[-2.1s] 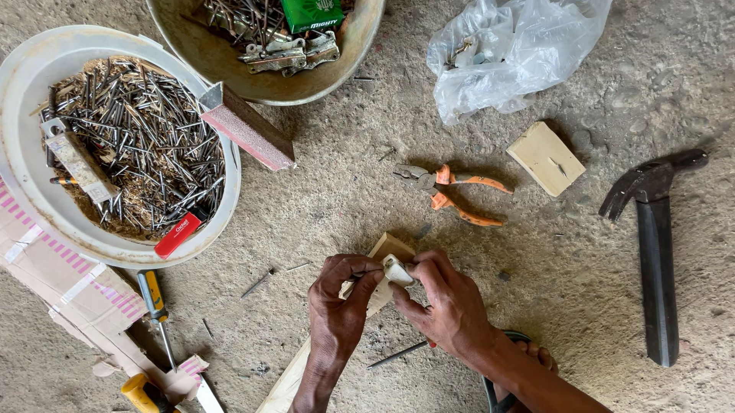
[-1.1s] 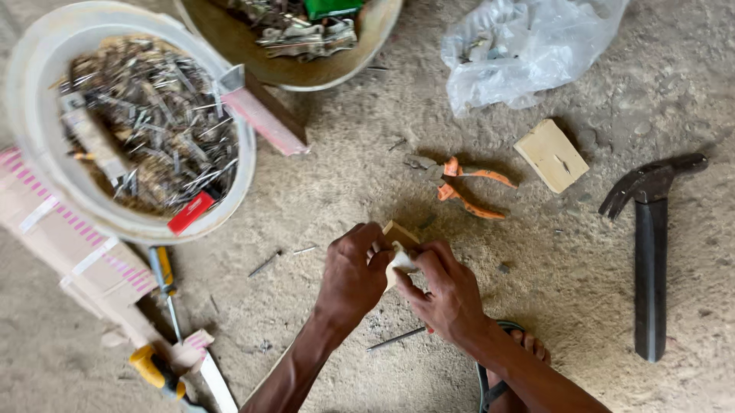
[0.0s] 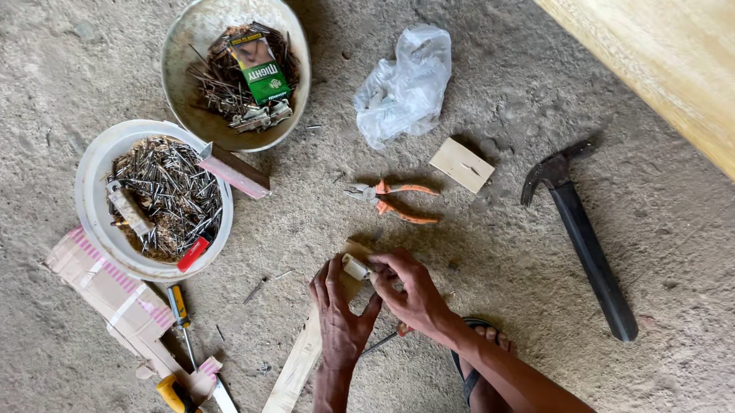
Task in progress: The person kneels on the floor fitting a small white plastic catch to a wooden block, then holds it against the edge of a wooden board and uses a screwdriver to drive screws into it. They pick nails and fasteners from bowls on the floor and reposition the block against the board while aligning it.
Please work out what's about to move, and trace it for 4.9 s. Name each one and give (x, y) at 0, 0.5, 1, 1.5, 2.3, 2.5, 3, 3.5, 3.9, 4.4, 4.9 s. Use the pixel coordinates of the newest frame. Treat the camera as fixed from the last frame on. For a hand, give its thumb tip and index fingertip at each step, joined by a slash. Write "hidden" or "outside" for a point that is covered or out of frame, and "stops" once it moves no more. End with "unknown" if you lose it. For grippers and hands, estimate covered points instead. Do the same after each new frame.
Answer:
white plastic catch: (356, 268) (357, 257) (345, 260) (328, 282) (294, 307) (296, 306) (299, 305) (279, 324) (271, 330) stops
small wooden block with drilled holes: (349, 287) (351, 274) (338, 274) (325, 297) hidden hidden hidden hidden hidden hidden hidden
red-handled screwdriver: (400, 330) (400, 330) (400, 330) (490, 311) (343, 269) (347, 265) (341, 272) (330, 271) (334, 264) (307, 294) (300, 300)
left hand: (379, 292)/(337, 255) (375, 271)/(346, 244) (360, 272)/(330, 246) (342, 293)/(311, 270) (308, 313)/(275, 290) (310, 312)/(277, 289) (313, 312)/(281, 288) (293, 327)/(255, 302) (285, 332)/(247, 307) (282, 329)/(245, 307) (280, 333)/(241, 308)
right hand: (364, 273)/(360, 252) (357, 257)/(361, 250) (351, 263)/(354, 246) (486, 350)/(470, 329) (335, 319)/(294, 308) (339, 313)/(299, 303) (325, 312)/(302, 306) (293, 313)/(294, 293) (303, 308)/(319, 292) (262, 338)/(258, 326) (239, 349)/(247, 328)

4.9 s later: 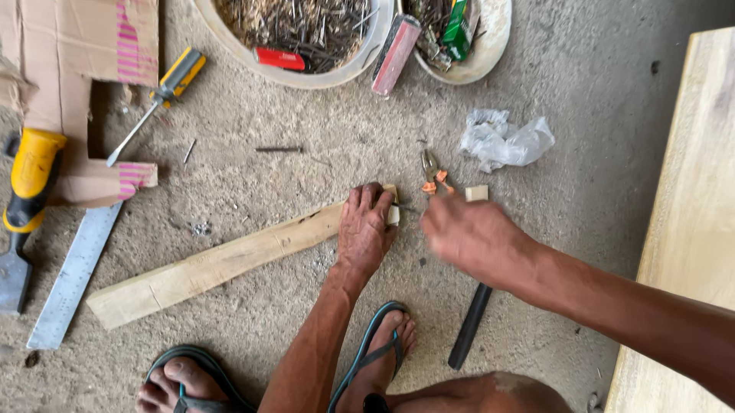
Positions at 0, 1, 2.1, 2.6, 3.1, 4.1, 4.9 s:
red-handled screwdriver: (417, 211) (399, 208) (408, 208) (404, 211) (405, 208) (414, 202) (480, 258)
right hand: (436, 212)/(440, 202) (430, 202)/(415, 190) (430, 214)/(423, 198) (431, 208)/(408, 188) (422, 216)/(409, 202) (424, 205)/(427, 198) (424, 221)/(419, 212)

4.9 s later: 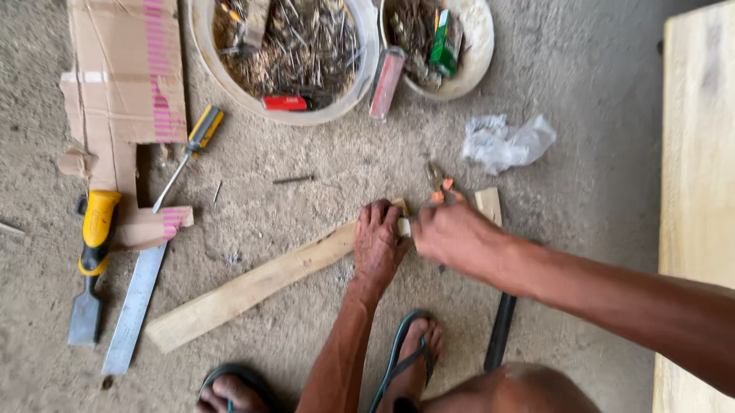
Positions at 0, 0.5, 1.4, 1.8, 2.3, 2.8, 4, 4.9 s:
white plastic catch: (403, 227) (448, 230) (568, 291) (579, 292) (582, 266) (595, 287) (592, 274) (614, 304)
small wooden block with drilled holes: hidden (450, 256) (578, 309) (588, 307) (583, 292) (593, 301) (588, 286) (611, 314)
red-handled screwdriver: (509, 264) (564, 299) (732, 399) stops
left hand: (416, 232)/(410, 193) (462, 239)/(458, 206) (601, 327)/(579, 270) (614, 332)/(599, 276) (561, 280)/(560, 265) (576, 295)/(575, 285) (589, 302)/(593, 287) (611, 327)/(638, 301)
right hand: (432, 228)/(427, 220) (515, 282)/(517, 276) (554, 325)/(568, 277) (559, 326)/(573, 279) (552, 302)/(613, 284) (594, 308)/(604, 277) (577, 294)/(580, 266) (589, 306)/(617, 289)

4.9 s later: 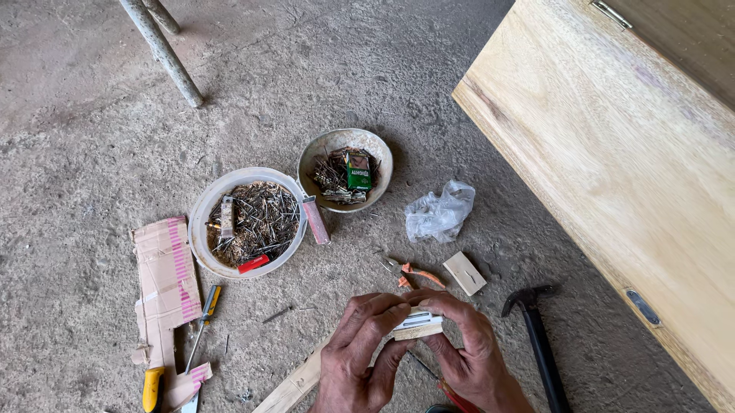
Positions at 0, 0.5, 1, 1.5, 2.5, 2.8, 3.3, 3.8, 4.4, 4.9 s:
white plastic catch: (417, 320) (403, 292) (378, 303) (364, 310) (393, 300) (397, 299) (393, 309) (378, 308) (565, 308) (610, 305)
small wooden block with drilled holes: (418, 332) (406, 302) (362, 301) (345, 302) (403, 294) (405, 291) (401, 293) (398, 292) (544, 331) (589, 328)
red-handled screwdriver: (450, 391) (440, 373) (435, 365) (433, 360) (465, 374) stops
left hand: (417, 345)/(407, 309) (385, 319)/(373, 289) (366, 303)/(361, 293) (371, 319)/(359, 291) (412, 306)/(396, 278) (414, 302)/(396, 275) (407, 307)/(386, 279) (406, 320)/(385, 276) (460, 342)/(448, 305) (448, 325)/(439, 295)
right hand: (419, 331)/(424, 304) (379, 304)/(383, 268) (362, 314)/(363, 268) (428, 365)/(435, 341) (414, 310)/(414, 297) (404, 317)/(415, 295) (404, 324)/(413, 295) (390, 335)/(394, 311) (589, 331)/(564, 329) (641, 325)/(612, 323)

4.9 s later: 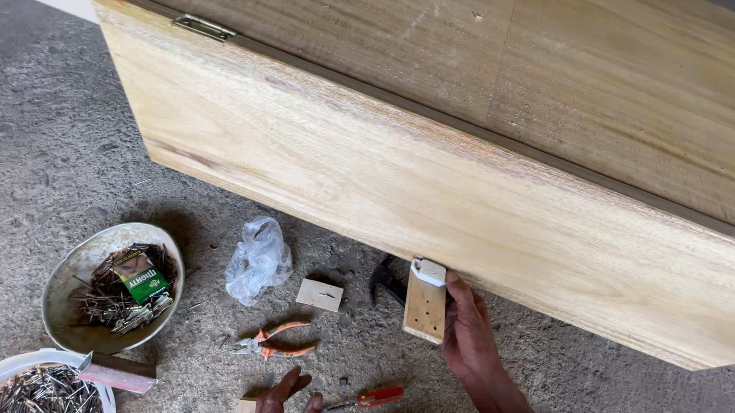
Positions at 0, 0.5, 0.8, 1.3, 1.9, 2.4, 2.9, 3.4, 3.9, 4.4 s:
white plastic catch: (428, 272) (432, 272) (431, 283) (431, 271) (430, 294) (424, 285) (424, 294) (359, 334) outside outside
small wooden block with drilled holes: (425, 307) (428, 307) (427, 322) (427, 305) (427, 331) (421, 321) (421, 332) (359, 371) outside outside
red-handled screwdriver: (362, 399) (362, 399) (362, 399) (362, 399) (362, 399) (362, 399) (362, 399) (362, 399) (362, 399) (340, 401)
left hand: (320, 386)/(297, 356) (316, 385)/(292, 360) (314, 390)/(290, 367) (344, 375)/(319, 350) (443, 343)/(404, 300) (442, 331)/(402, 292) (438, 343)/(397, 306) (376, 401)/(330, 357) outside outside
right hand: (456, 280)/(440, 285) (458, 279)/(440, 281) (457, 290)/(435, 293) (460, 276)/(435, 279) (452, 293)/(431, 302) (451, 291)/(425, 292) (451, 299)/(428, 296) (376, 337)/(362, 331) outside outside/(307, 400)

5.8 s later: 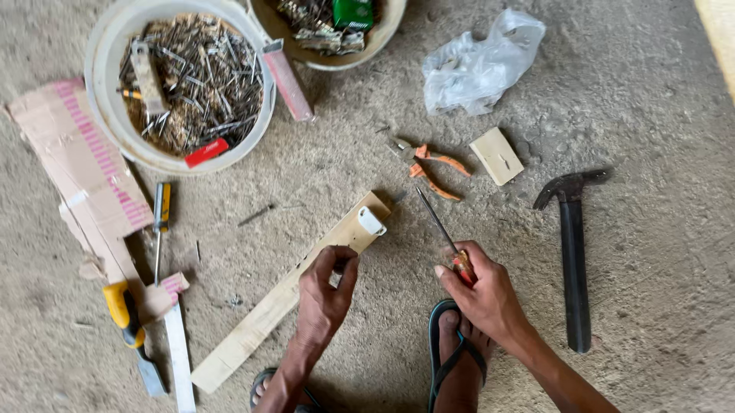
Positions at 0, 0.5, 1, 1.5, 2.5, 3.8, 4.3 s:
white plastic catch: (371, 221) (355, 229) (345, 271) (351, 251) (335, 238) (327, 242) (324, 244)
small wooden block with drilled holes: (355, 236) (362, 245) (347, 308) (344, 271) (315, 257) stops
red-handled screwdriver: (455, 251) (405, 220) (396, 251) (425, 224) (461, 307) (417, 247) (414, 232)
left hand: (354, 259)/(353, 257) (364, 264)/(357, 261) (311, 317)/(360, 276) (352, 283)/(346, 282) (342, 301)/(345, 291) (317, 265)/(337, 254) (311, 263)/(326, 249)
right hand: (439, 267)/(448, 251) (398, 232)/(390, 207) (382, 306)/(374, 272) (418, 271)/(416, 241) (447, 359)/(432, 318) (397, 288)/(380, 266) (365, 286)/(364, 265)

